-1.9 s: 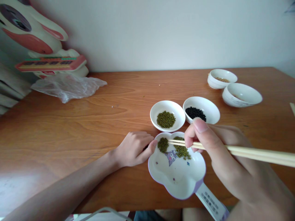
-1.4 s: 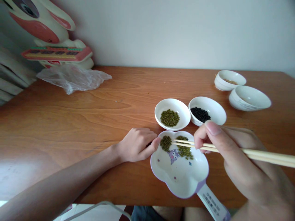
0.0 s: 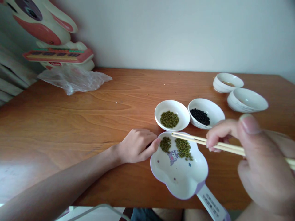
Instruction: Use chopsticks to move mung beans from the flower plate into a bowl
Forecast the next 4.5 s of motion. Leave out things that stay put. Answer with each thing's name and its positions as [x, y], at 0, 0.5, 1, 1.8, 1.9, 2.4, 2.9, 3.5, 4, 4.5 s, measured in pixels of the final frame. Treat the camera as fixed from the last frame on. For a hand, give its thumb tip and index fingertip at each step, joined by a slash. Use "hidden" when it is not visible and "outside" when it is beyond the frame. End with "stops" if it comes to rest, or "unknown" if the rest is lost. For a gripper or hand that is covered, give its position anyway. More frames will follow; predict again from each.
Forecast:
pair of wooden chopsticks: [234, 149] [247, 151] [234, 149] [231, 151] [231, 151] [235, 149] [233, 149] [232, 148] [233, 145] [245, 139]
right hand: [238, 118]/[213, 148] [255, 115]/[219, 149] [202, 125]/[199, 150] [215, 124]/[202, 151] [237, 119]/[210, 151] [233, 121]/[212, 150] [198, 127]/[197, 149] [196, 127]/[195, 150] [199, 125]/[197, 149] [250, 108]/[212, 134]

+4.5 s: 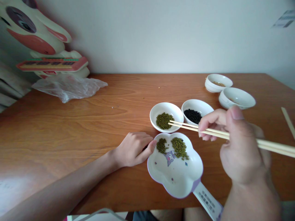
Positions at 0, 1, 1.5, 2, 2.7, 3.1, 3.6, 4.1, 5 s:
pair of wooden chopsticks: [227, 136] [228, 146] [225, 150] [222, 148] [222, 164] [222, 164] [219, 163] [220, 161] [218, 163]
right hand: [228, 107]/[201, 133] [196, 126]/[191, 146] [200, 130]/[191, 147] [193, 127]/[188, 146] [203, 142]/[197, 158] [202, 145]/[194, 155] [196, 147]/[190, 158] [199, 139]/[194, 162] [199, 139]/[194, 162]

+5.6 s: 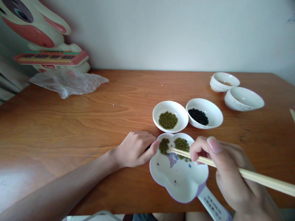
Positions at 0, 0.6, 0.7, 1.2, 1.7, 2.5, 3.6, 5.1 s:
pair of wooden chopsticks: [231, 169] [232, 168] [232, 169] [232, 169] [232, 170] [233, 170] [239, 172] [245, 169]
right hand: [209, 141]/[200, 166] [210, 141]/[198, 164] [212, 141]/[200, 165] [206, 141]/[197, 165] [205, 141]/[197, 166] [204, 140]/[196, 165] [191, 149]/[206, 166] [211, 140]/[202, 158]

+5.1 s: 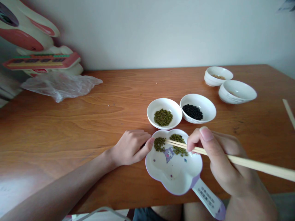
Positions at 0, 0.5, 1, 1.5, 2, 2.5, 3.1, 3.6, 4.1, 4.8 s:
pair of wooden chopsticks: [230, 159] [229, 157] [231, 160] [231, 158] [231, 156] [236, 150] [233, 158] [232, 156] [235, 150] [236, 163]
right hand: [199, 134]/[192, 152] [198, 133]/[191, 150] [217, 135]/[197, 158] [212, 134]/[194, 156] [225, 132]/[198, 158] [288, 131]/[208, 144] [220, 133]/[195, 155] [207, 129]/[192, 153] outside/[215, 149] [224, 136]/[200, 163]

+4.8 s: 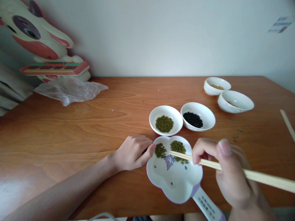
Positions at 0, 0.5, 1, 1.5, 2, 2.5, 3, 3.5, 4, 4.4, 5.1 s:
pair of wooden chopsticks: [232, 170] [229, 167] [229, 166] [231, 153] [229, 166] [226, 170] [225, 170] [225, 166] [227, 159] [232, 151] [221, 166]
right hand: [221, 144]/[200, 170] [207, 142]/[195, 167] [206, 140]/[193, 164] [277, 140]/[211, 146] [220, 140]/[198, 166] [208, 145]/[194, 171] [199, 146]/[194, 170] [199, 142]/[192, 167] [281, 143]/[216, 160] [284, 131]/[221, 144] [202, 142]/[190, 164]

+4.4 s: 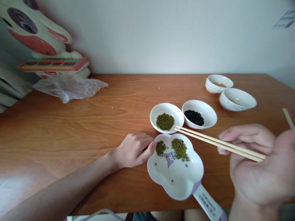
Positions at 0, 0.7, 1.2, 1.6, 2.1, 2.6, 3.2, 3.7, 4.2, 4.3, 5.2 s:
pair of wooden chopsticks: [235, 149] [224, 164] [224, 162] [228, 165] [228, 165] [228, 164] [226, 166] stops
right hand: [291, 128]/[225, 141] [205, 139]/[192, 162] [210, 138]/[194, 161] [219, 142]/[203, 166] [217, 141]/[202, 163] [218, 140]/[203, 164] [209, 142]/[198, 166] [206, 141]/[197, 166] [206, 141]/[197, 165] [207, 141]/[197, 166] [210, 140]/[201, 166]

